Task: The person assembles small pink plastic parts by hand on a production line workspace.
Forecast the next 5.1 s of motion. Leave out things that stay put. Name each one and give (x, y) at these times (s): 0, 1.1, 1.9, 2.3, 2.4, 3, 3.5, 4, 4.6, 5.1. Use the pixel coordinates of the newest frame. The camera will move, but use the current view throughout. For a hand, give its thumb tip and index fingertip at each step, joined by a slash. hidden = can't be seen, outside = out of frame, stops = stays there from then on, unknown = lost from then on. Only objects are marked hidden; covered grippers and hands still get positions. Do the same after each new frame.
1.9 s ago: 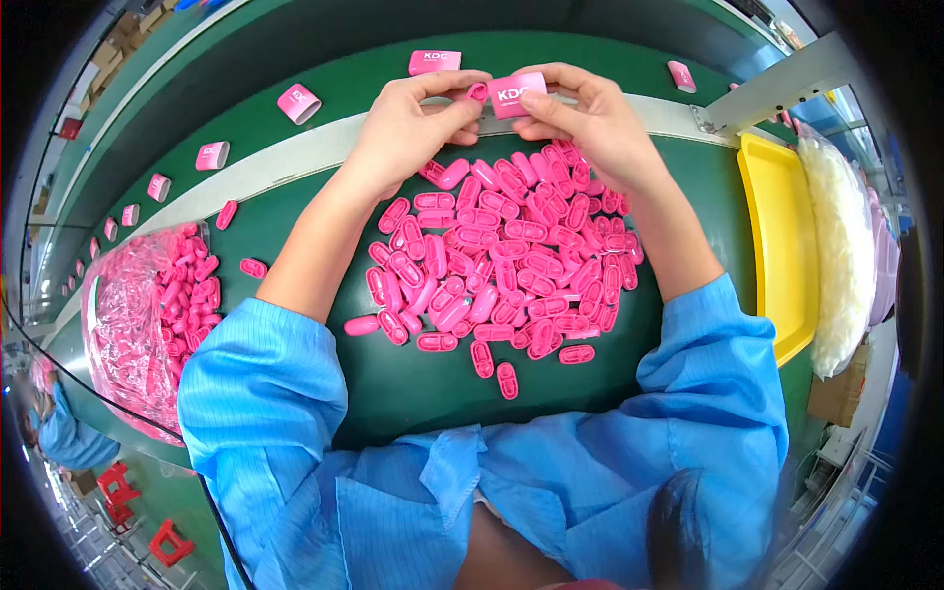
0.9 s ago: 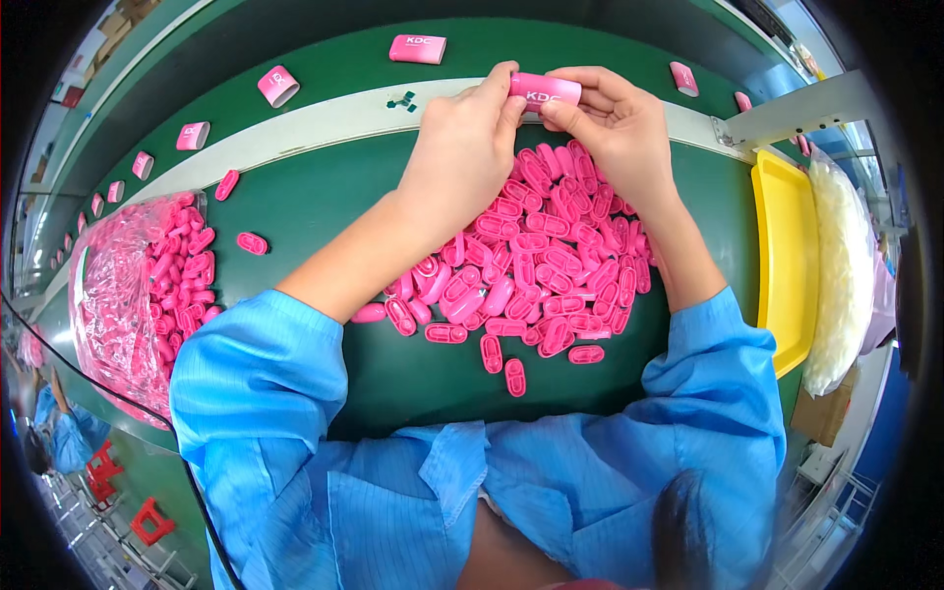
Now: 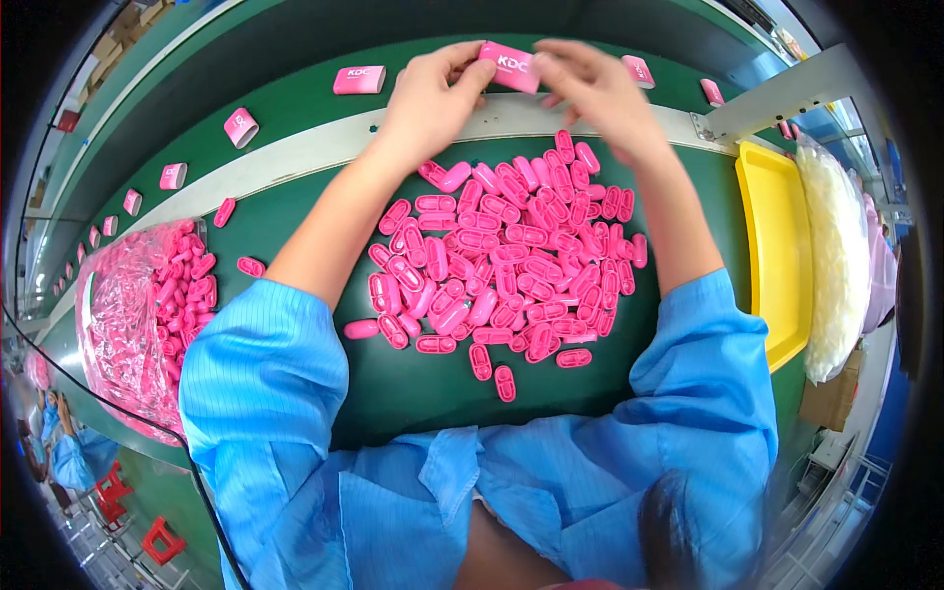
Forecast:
pink KDC shell: (509, 66) (525, 100) (465, 60) (439, 65) stops
pink KDC shell: (637, 71) (637, 71) (586, 62) (545, 82) (519, 98) (525, 110) (521, 115) (516, 91) (452, 70) (452, 70)
pink KDC shell: (711, 91) (711, 91) (711, 91) (711, 91) (711, 91) (711, 91) (711, 91) (711, 91) (611, 64) (548, 101)
pink oval cap: hidden hidden hidden (458, 159) (482, 125) (495, 101) (496, 106) (489, 83) hidden hidden
pink oval cap: hidden hidden hidden hidden hidden hidden hidden hidden (513, 137) (504, 110)
left hand: (491, 68)/(491, 55) (504, 110)/(512, 87) (440, 55)/(439, 38) (442, 166)/(450, 138) (471, 140)/(473, 116) (500, 119)/(496, 92) (503, 123)/(500, 98) (496, 98)/(498, 80) (511, 149)/(502, 130) (509, 118)/(509, 100)
right hand: (547, 65)/(547, 53) (523, 106)/(525, 93) (580, 43)/(596, 32) (554, 80)/(554, 67) (533, 95)/(529, 80) (532, 118)/(527, 99) (534, 125)/(527, 101) (527, 99)/(527, 78) (591, 61)/(612, 46) (553, 106)/(548, 79)

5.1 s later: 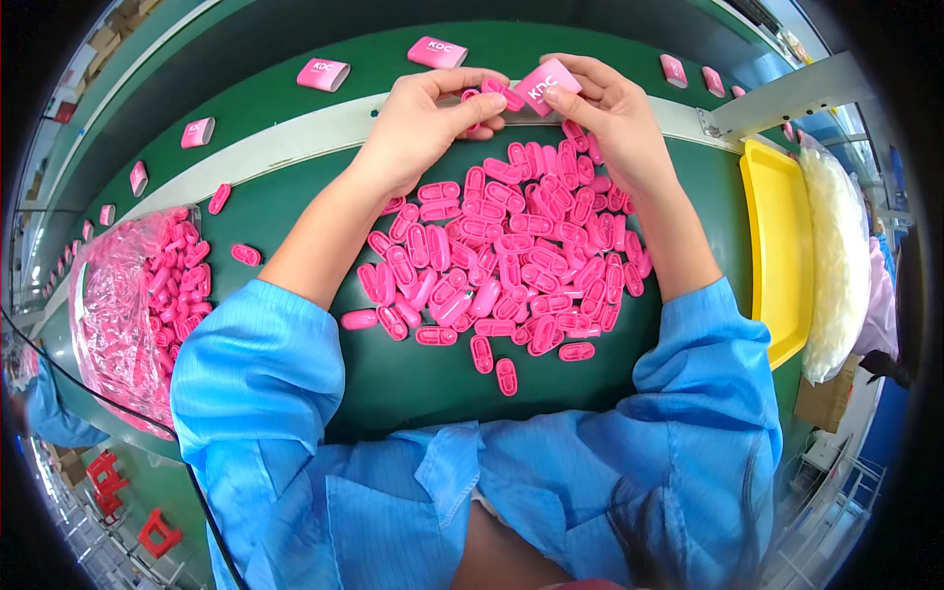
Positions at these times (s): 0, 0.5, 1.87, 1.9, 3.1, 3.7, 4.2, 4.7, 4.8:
pink KDC shell: (547, 86) (567, 88) (565, 102) (564, 104) (515, 98) (487, 58) (337, 69) stops
pink KDC shell: (673, 71) (673, 71) (673, 71) (673, 71) (673, 71) (633, 64) (610, 61) (547, 74) (531, 79)
left hand: (506, 102)/(507, 85) (512, 117)/(512, 87) (488, 93)/(500, 89) (485, 95)/(497, 89) (497, 110)/(491, 79) (467, 57)/(465, 56) (574, 124)/(579, 108) (485, 77)/(490, 59) (485, 85)/(485, 59)
right hand: (552, 91)/(547, 64) (567, 92)/(564, 74) (563, 98)/(577, 86) (554, 99)/(571, 85) (525, 105)/(523, 81) (503, 47)/(508, 31) (608, 56)/(615, 47) (552, 79)/(546, 65) (536, 83)/(530, 68)

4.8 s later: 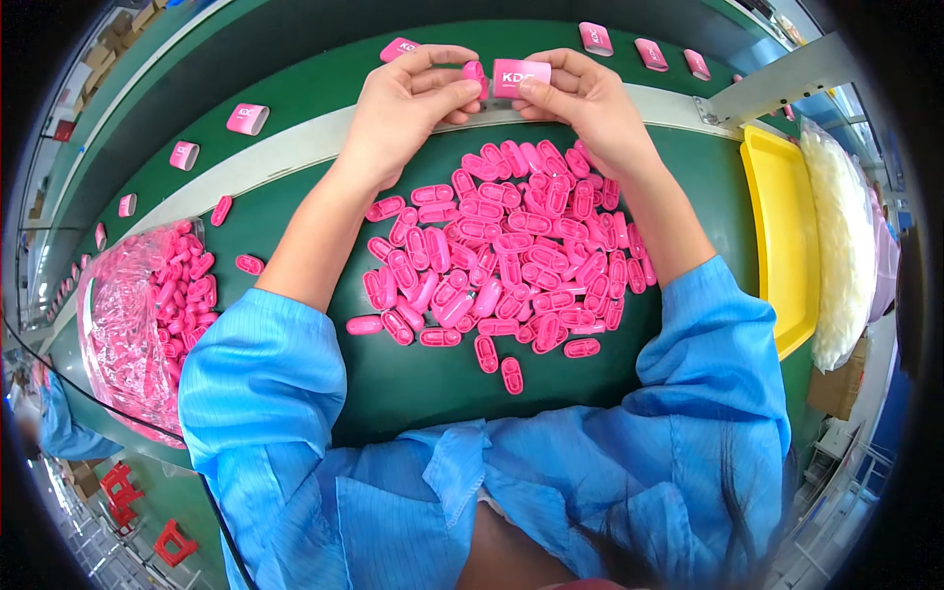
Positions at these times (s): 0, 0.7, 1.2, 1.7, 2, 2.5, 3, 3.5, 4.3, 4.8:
pink KDC shell: (521, 78) (526, 90) (504, 51) (380, 54) stops
pink KDC shell: (596, 38) (596, 38) (576, 42) (562, 45) (550, 58) (528, 79) (502, 85) (491, 99) (429, 54) (331, 71)
pink KDC shell: (651, 55) (651, 55) (651, 55) (651, 55) (651, 55) (651, 55) (651, 55) (651, 55) (529, 44) (560, 77)
pink oval cap: (475, 80) (485, 87) (464, 50) hidden hidden hidden hidden hidden hidden hidden
pink oval cap: hidden hidden hidden hidden (490, 115) (454, 71) (470, 75) (473, 92) hidden hidden
left hand: (477, 86)/(476, 60) (488, 96)/(483, 72) (471, 59)/(469, 60) (481, 175)/(499, 157) (485, 125)/(483, 108) (462, 84)/(462, 71) (467, 87)/(478, 70) (477, 108)/(473, 80) (454, 60)/(439, 48) (504, 103)/(499, 86)
right hand: (527, 81)/(522, 66) (526, 103)/(524, 77) (511, 49)/(507, 36) (560, 44)/(571, 24) (566, 59)/(558, 46) (532, 82)/(545, 66) (513, 91)/(508, 74) (517, 105)/(518, 82) (537, 33)/(545, 30) (572, 74)/(564, 62)

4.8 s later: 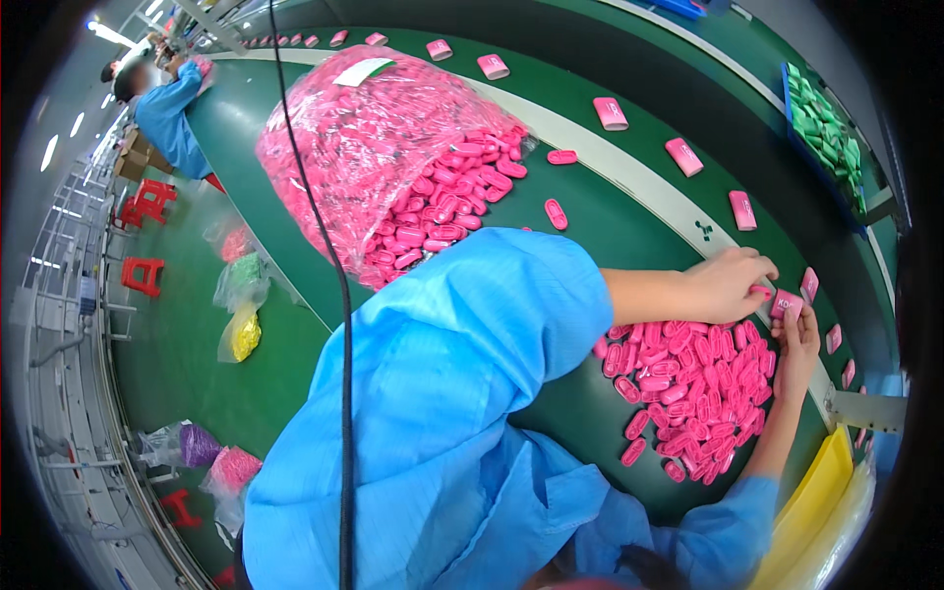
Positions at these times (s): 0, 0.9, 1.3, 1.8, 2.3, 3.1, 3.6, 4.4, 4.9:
pink KDC shell: (786, 307) (781, 299) (783, 295) (778, 249) (675, 152) stops
pink KDC shell: (810, 285) (810, 285) (810, 285) (810, 285) (806, 288) (789, 303) (783, 303) (728, 200) (728, 200)
pink KDC shell: (833, 338) (833, 338) (833, 338) (833, 338) (833, 338) (833, 338) (833, 338) (795, 285) (785, 307)
pink oval cap: (761, 292) (752, 272) (754, 265) (760, 222) hidden hidden hidden hidden hidden
pink oval cap: hidden hidden hidden (691, 286) (692, 286) (750, 263) (745, 266) hidden hidden
left hand: (761, 299)/(765, 285) (755, 277)/(759, 267) (752, 279)/(759, 260) (761, 233)/(756, 228) (697, 290)/(711, 273) (752, 283)/(754, 260) (746, 294)/(751, 269) (745, 309)/(758, 297) (755, 283)/(752, 277)
right hand: (791, 311)/(792, 298) (765, 298)/(766, 283) (763, 298)/(770, 283) (793, 250)/(794, 243) (789, 272)/(793, 261) (765, 300)/(773, 284) (759, 299)/(769, 287) (787, 275)/(796, 273) (770, 299)/(774, 286)

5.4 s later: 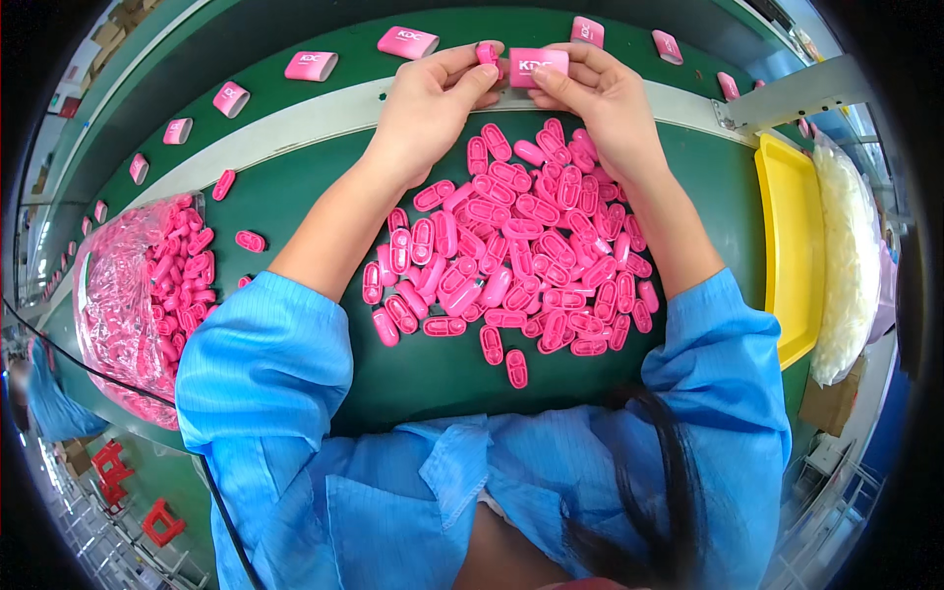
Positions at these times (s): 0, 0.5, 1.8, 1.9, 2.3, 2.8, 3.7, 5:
pink KDC shell: (538, 68) (526, 77) (422, 34) stops
pink KDC shell: (587, 32) (587, 32) (533, 70) (527, 74) (531, 72) (518, 76) (478, 26) (374, 41)
pink KDC shell: (667, 47) (667, 47) (667, 47) (667, 47) (667, 47) (667, 47) (542, 21) (526, 79)
pink oval cap: (488, 56) (499, 73) hidden hidden hidden hidden hidden hidden
left hand: (495, 65)/(502, 54) (503, 88)/(502, 71) (487, 84)/(491, 66) (492, 76)/(497, 62) (497, 73)/(493, 58) (501, 92)/(497, 62) (470, 17)/(464, 12) (497, 85)/(495, 57)
right hand: (542, 75)/(541, 57) (540, 89)/(542, 64) (537, 78)/(537, 50) (527, 86)/(531, 55) (535, 81)/(533, 61) (530, 86)/(531, 60) (537, 2)/outside (531, 88)/(524, 68)

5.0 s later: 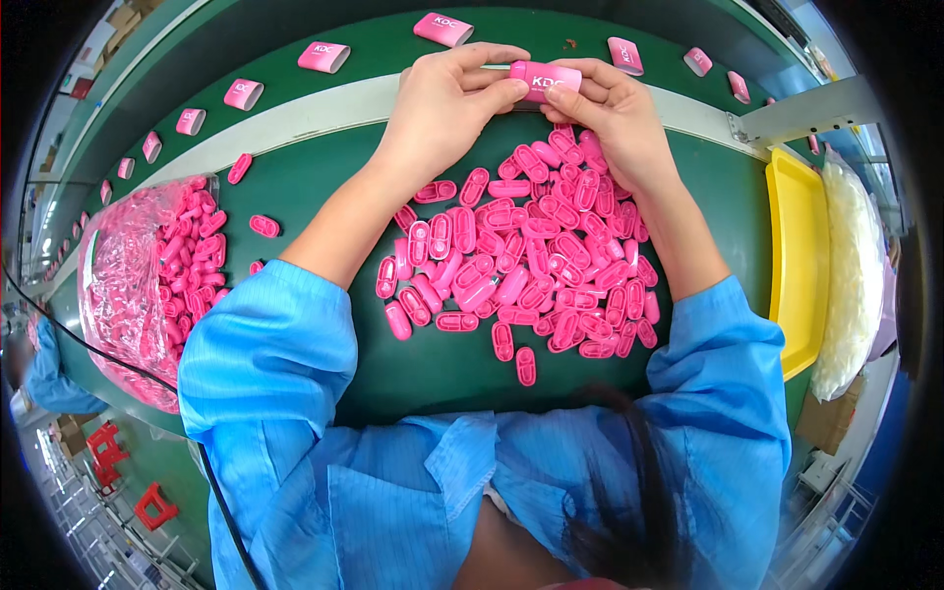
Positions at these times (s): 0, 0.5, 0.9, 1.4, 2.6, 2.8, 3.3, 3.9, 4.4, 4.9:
pink KDC shell: (552, 83) (542, 77) (524, 39) (435, 48) stops
pink KDC shell: (625, 55) (625, 55) (592, 50) (598, 56) (574, 66) (568, 68) (550, 70) (537, 68) (529, 64) (475, 23)
pink KDC shell: (698, 60) (698, 60) (698, 60) (698, 60) (698, 60) (698, 60) (698, 60) (698, 60) (698, 60) (545, 20)
pink oval cap: hidden hidden hidden hidden (491, 127) (476, 136) (481, 82) (506, 64) (502, 58) hidden
left hand: (521, 87)/(519, 59) (519, 87)/(515, 65) (511, 28)/(499, 25) (515, 171)/(543, 155) (489, 123)/(476, 105) (471, 130)/(456, 118) (491, 100)/(496, 64) (509, 73)/(508, 46) (513, 86)/(494, 51) (482, 23)/(456, 20)
right hand: (553, 91)/(547, 72) (545, 92)/(548, 68) (585, 20)/(594, 8) (595, 56)/(610, 35) (582, 69)/(579, 56) (576, 71)/(576, 56) (561, 75)/(554, 54) (552, 81)/(548, 57) (541, 85)/(544, 54) (531, 14)/(560, 8)

